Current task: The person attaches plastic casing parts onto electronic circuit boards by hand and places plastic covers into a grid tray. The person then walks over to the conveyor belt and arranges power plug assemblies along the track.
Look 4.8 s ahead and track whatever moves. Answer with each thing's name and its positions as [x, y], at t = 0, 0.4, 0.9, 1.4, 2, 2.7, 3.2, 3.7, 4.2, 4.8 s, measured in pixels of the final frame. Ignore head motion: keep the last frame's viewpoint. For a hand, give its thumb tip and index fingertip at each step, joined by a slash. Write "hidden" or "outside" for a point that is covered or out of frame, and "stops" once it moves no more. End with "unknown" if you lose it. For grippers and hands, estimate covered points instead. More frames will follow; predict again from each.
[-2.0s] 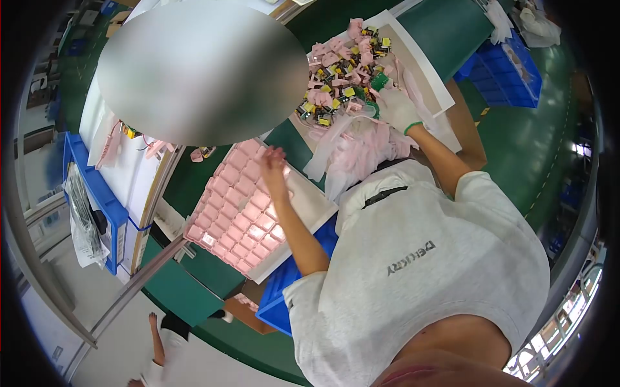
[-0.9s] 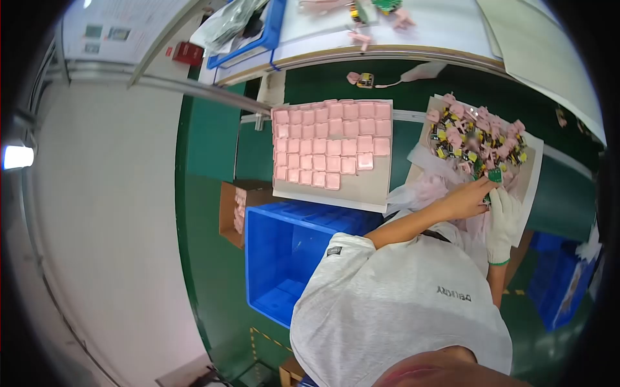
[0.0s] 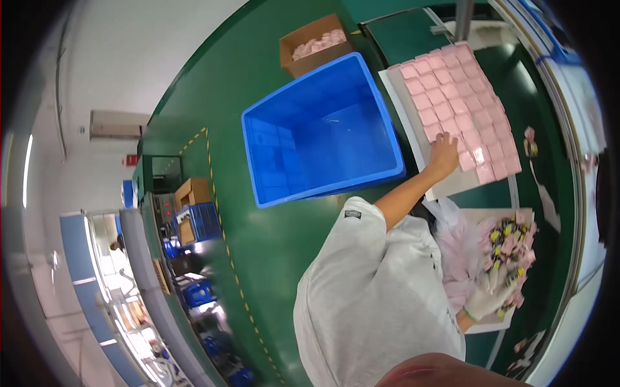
circuit board with pink plug and cable: [508, 275] [511, 257] [493, 238] [495, 238] [490, 239] [497, 249] [495, 254] [500, 256] [504, 264] [502, 260]
pink plastic casing cover: [433, 132] [438, 150] [448, 165] [482, 227] [479, 224] [489, 233] [490, 240] [493, 242] [499, 253] [499, 253]
left hand: [459, 157]/[457, 146] [439, 163]/[440, 153] [446, 172]/[451, 157] [487, 226]/[495, 217] [494, 215]/[497, 224] [508, 225]/[503, 240] [512, 235]/[504, 253] [516, 237]/[511, 250] [515, 257]/[515, 259] [501, 261]/[512, 253]
right hand: [516, 281]/[514, 261] [515, 264]/[508, 247] [500, 247]/[500, 233] [498, 251]/[504, 238] [488, 254]/[503, 247] [488, 266]/[505, 264] [487, 267]/[506, 265] [491, 269]/[511, 268] [495, 273]/[515, 274] [492, 268]/[505, 268]

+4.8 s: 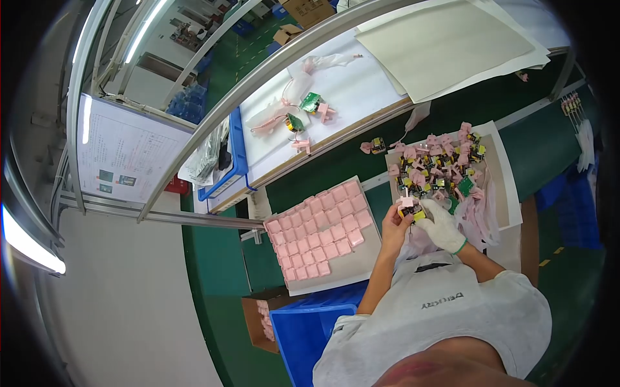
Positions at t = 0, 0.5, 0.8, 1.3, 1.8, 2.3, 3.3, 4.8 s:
circuit board with pink plug and cable: [413, 212] [411, 212] [409, 214] [407, 212] [410, 212] [413, 208] [419, 226] [433, 229]
pink plastic casing cover: [408, 216] [406, 216] [405, 218] [403, 216] [409, 217] [412, 213] [415, 226] [430, 226]
left hand: [412, 215]/[406, 200] [414, 225]/[404, 199] [412, 225]/[399, 202] [410, 220]/[401, 204] [409, 216]/[405, 206] [413, 214]/[409, 203] [413, 222]/[414, 215] [433, 236]/[433, 225]
right hand: [421, 221]/[420, 204] [421, 219]/[421, 201] [419, 222]/[418, 205] [418, 216]/[416, 201] [419, 219]/[414, 206] [423, 216]/[417, 204] [424, 226]/[423, 215] [440, 199]/[437, 204]

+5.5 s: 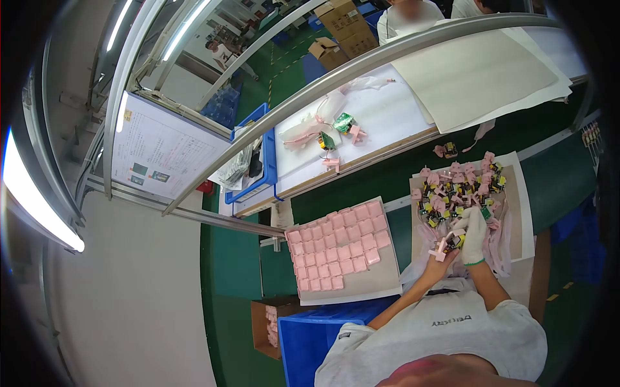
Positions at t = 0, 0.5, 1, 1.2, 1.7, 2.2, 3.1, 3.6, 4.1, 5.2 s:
circuit board with pink plug and cable: [451, 242] [450, 247] [449, 247] [449, 246] [433, 240] [435, 242] [431, 249] [427, 247] [387, 243] [340, 193]
pink plastic casing cover: [449, 244] [447, 251] [446, 251] [446, 250] [431, 244] [433, 246] [428, 253] [423, 250] [389, 236] [340, 193]
left hand: [457, 254]/[453, 236] [457, 259]/[456, 242] [456, 258]/[451, 240] [455, 256]/[451, 238] [436, 242]/[432, 229] [439, 244]/[436, 232] [434, 257]/[427, 237] [429, 251]/[425, 239] [380, 246]/[376, 230] [340, 187]/[333, 189]
right hand: [475, 209]/[465, 217] [459, 224]/[455, 222] [460, 223]/[456, 223] [460, 223]/[458, 223] [445, 243]/[444, 229] [445, 243]/[443, 229] [439, 255]/[438, 229] [436, 251]/[437, 231] [419, 285]/[412, 270] [484, 364]/[488, 363]

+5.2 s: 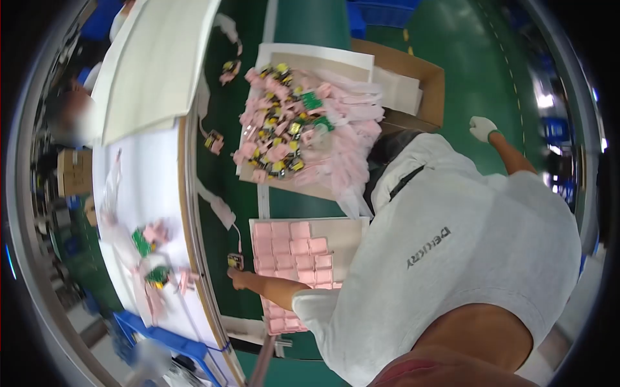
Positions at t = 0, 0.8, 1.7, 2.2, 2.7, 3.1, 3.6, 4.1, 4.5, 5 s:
left hand: [228, 261]/[230, 269] [451, 167]/[445, 165] unknown
right hand: [470, 128]/[470, 123] [458, 104]/[455, 101] [495, 90]/[492, 88] [488, 46]/[483, 47] [473, 16]/[474, 17] [450, 11]/[450, 14] outside outside outside outside

